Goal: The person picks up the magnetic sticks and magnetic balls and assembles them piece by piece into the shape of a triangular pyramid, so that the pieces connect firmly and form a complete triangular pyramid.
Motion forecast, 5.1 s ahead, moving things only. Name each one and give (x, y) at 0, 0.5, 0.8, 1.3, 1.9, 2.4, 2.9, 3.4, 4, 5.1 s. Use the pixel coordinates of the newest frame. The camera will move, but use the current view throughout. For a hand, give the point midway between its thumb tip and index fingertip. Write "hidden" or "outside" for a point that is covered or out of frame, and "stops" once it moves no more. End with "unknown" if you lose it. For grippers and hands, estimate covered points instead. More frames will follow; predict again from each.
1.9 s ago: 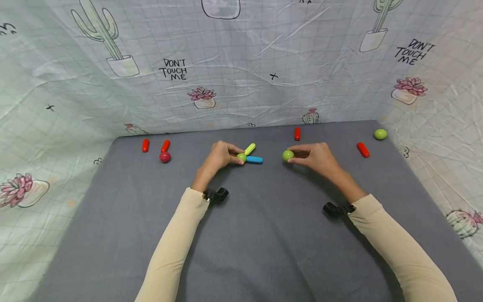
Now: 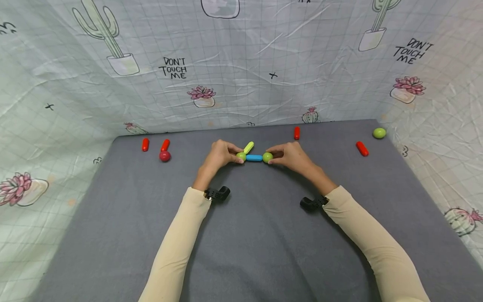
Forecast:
green magnetic ball: (241, 157) (241, 157) (241, 156) (242, 156) (242, 155) (245, 160) (255, 166) stops
yellow-green magnetic stick: (248, 148) (248, 147) (247, 146) (244, 146) (244, 145) (242, 150) (247, 159) stops
green magnetic ball: (268, 157) (267, 155) (267, 153) (267, 148) (266, 148) (263, 145) (258, 144) stops
red magnetic stick: (165, 145) (165, 145) (165, 145) (165, 145) (165, 145) (165, 145) (165, 145) (166, 142) (166, 143) (180, 141)
left hand: (242, 156) (242, 156) (242, 156) (243, 156) (242, 155) (245, 161) (242, 159) (168, 139) (162, 144) (174, 141)
right hand: (266, 157) (266, 155) (266, 152) (251, 156) (263, 149) (262, 144) (256, 147) (254, 152) (254, 152) unknown

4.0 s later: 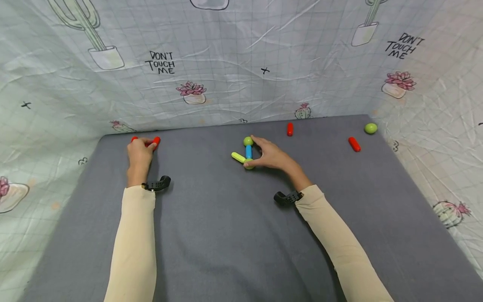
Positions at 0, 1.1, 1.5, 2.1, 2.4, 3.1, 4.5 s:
red magnetic stick: (155, 142) (170, 139) (178, 137) (194, 132) (204, 131) (229, 139) (239, 145)
left hand: (151, 142) (164, 139) (173, 136) (188, 131) (199, 131) (225, 138) (236, 144)

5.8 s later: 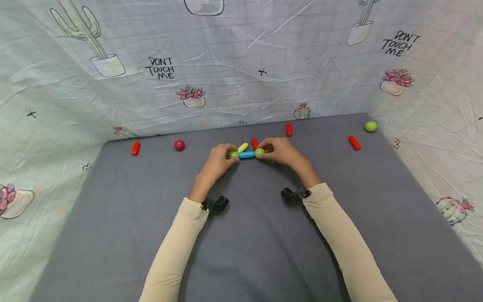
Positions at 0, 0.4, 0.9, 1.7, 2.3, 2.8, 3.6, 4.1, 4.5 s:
green magnetic ball: (371, 127) (371, 127) (371, 127) (371, 127) (371, 127) (370, 126) (369, 127) (354, 125) (328, 122)
right hand: (257, 153) (258, 152) (258, 153) (259, 153) (309, 128) (371, 122) (370, 122) (354, 122) (326, 120)

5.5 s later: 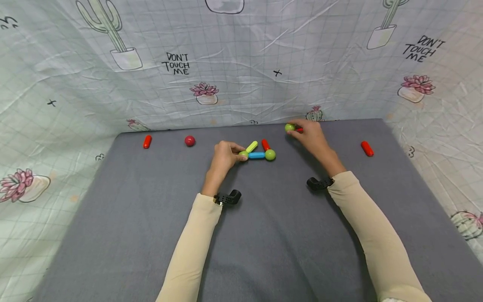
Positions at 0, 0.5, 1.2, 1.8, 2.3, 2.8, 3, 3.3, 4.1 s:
green magnetic ball: (290, 128) (269, 131) (262, 134) (262, 135) stops
right hand: (287, 127) (266, 130) (259, 132) (257, 134) (256, 136) (257, 140) (257, 139) (257, 139) (267, 139)

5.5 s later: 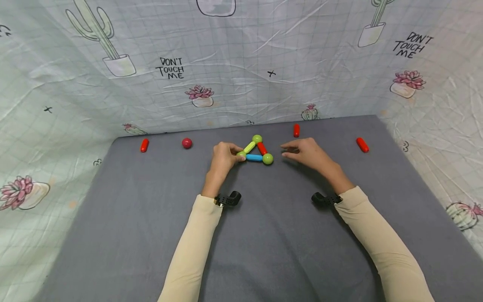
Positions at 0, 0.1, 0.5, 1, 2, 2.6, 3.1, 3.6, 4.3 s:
red magnetic stick: (362, 145) (362, 145) (362, 145) (362, 144) (310, 143) (287, 147) (279, 148) (274, 145) (270, 145)
right hand: (282, 151) (296, 146) (344, 137) (363, 143) (312, 143) (288, 149) (280, 149) (274, 148) (269, 146)

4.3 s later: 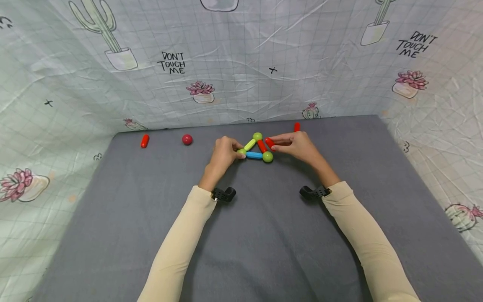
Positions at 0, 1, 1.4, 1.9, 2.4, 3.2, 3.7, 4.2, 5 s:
left hand: (243, 152) (241, 154) (241, 154) (241, 154) (240, 153) (240, 156) (240, 157) (223, 140) (136, 134)
right hand: (269, 144) (266, 147) (265, 147) (266, 152) stops

